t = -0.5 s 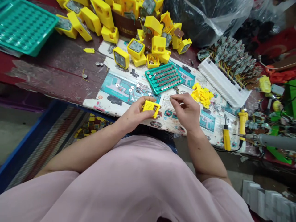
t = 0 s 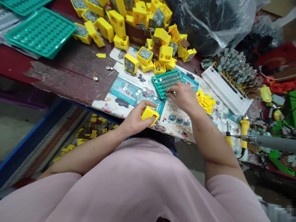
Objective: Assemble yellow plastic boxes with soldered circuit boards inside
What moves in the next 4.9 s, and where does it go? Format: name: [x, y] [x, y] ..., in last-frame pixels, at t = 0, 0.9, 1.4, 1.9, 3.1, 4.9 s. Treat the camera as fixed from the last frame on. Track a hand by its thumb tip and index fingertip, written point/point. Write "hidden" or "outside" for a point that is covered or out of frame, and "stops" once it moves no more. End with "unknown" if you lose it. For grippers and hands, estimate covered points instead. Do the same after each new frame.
yellow plastic box: [150, 115] [154, 113] [156, 115] [161, 115] [171, 118] [173, 128]
small yellow battery cover: hidden hidden hidden hidden [178, 122] [177, 129]
left hand: [156, 119]/[153, 108] [158, 118]/[158, 108] [162, 119]/[158, 108] [169, 118]/[164, 106] [177, 116]/[173, 109] [178, 124]/[175, 120]
right hand: [167, 94]/[166, 93] [162, 118]/[158, 117] [168, 118]/[167, 115] [199, 110]/[197, 110] [180, 128]/[175, 125] [203, 125]/[184, 121]

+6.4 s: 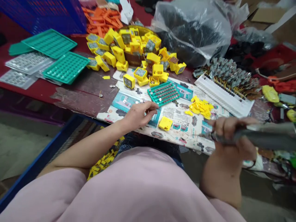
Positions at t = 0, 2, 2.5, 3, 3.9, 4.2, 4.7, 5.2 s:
yellow plastic box: [166, 124] [167, 124] [167, 117] [165, 132] [135, 122] [116, 124] hidden hidden
gray electric screwdriver: [259, 135] [248, 104] [281, 132] [274, 130] stops
left hand: [154, 110]/[157, 109] [168, 127]/[175, 109] [164, 109]/[173, 113] [169, 142]/[174, 119] [128, 116]/[141, 109] [111, 119]/[126, 119] [99, 148]/[97, 132] [83, 130]/[92, 127]
right hand: [235, 137]/[244, 118] [185, 122]/[173, 99] [263, 129]/[263, 123] [185, 148]/[191, 134] [167, 139]/[173, 123] [161, 136]/[166, 123] [159, 131]/[164, 121] [164, 127]/[174, 119]

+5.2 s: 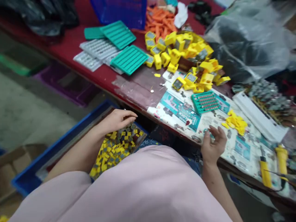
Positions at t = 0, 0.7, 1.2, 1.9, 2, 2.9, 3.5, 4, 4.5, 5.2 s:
yellow plastic box: [179, 84] [187, 84] [211, 131] [237, 155] [239, 155] [216, 144] [213, 143] [207, 134] [212, 136] [185, 124]
left hand: [135, 117]/[137, 116] [191, 85]/[191, 71] [222, 125]/[229, 132] [246, 149]/[255, 166] [255, 150]/[253, 163] [220, 155]/[227, 130] [220, 156]/[220, 128] [206, 126]/[219, 136] [221, 133]/[218, 136] [198, 125]/[188, 116]
right hand: [205, 133]/[217, 128] [204, 132]/[210, 127] [219, 151]/[242, 140] [251, 167]/outside [247, 166]/[289, 169] [224, 151]/[239, 144] [224, 151]/[232, 144] outside outside [204, 107]/[202, 107]

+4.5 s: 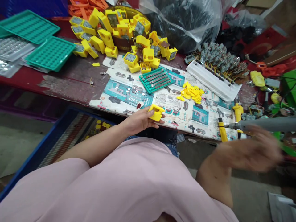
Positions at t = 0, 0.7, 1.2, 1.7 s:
yellow plastic box: [156, 113] [122, 108] [146, 110] [167, 115]
gray electric screwdriver: [267, 125] [267, 125] [267, 125] [284, 138]
left hand: [156, 107]/[161, 111] [125, 105]/[128, 100] [143, 111]/[150, 105] [165, 117]/[172, 109]
right hand: [256, 140]/[254, 121] [156, 87]/[155, 87] unknown

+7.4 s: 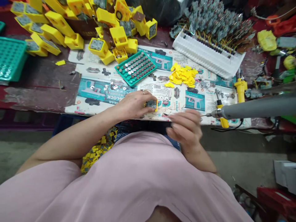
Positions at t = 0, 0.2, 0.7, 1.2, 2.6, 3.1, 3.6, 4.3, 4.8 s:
small circuit board: [151, 105] [151, 105] [152, 106] [151, 106] [144, 99] [140, 109] [136, 106] [135, 103] [138, 101]
left hand: [153, 108]/[156, 101] [152, 107]/[156, 101] [150, 107]/[154, 99] [149, 107]/[149, 101] [144, 98]/[145, 98] [137, 107]/[140, 107] [138, 113]/[140, 100] [135, 107]/[137, 98] [136, 105]/[137, 96]
right hand: [158, 123]/[168, 103] [150, 113]/[160, 87] [151, 110]/[156, 89] [151, 110]/[156, 90] [147, 112]/[154, 92] [147, 113]/[154, 93] [148, 112]/[153, 94] [148, 113]/[152, 98] [147, 109]/[148, 103]

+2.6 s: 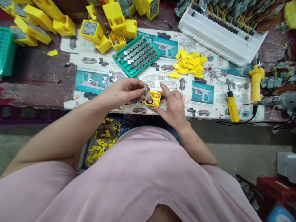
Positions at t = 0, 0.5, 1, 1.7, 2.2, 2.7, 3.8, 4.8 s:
small circuit board: [147, 93] [142, 103] [138, 100] [137, 96] [139, 94] [142, 94] [159, 104] [141, 97]
left hand: [147, 90]/[148, 91] [139, 101]/[142, 101] [140, 107]/[142, 93] [137, 102]/[138, 91] [137, 99]/[138, 88] [138, 99]/[138, 91] [145, 98]/[152, 95] [148, 101]/[145, 99]
right hand: [150, 106]/[157, 84] [150, 107]/[157, 85] [151, 107]/[156, 87] [151, 107]/[155, 91] [150, 103]/[151, 96] [154, 99]/[152, 98] [165, 108]/[164, 103] [154, 110]/[156, 88]

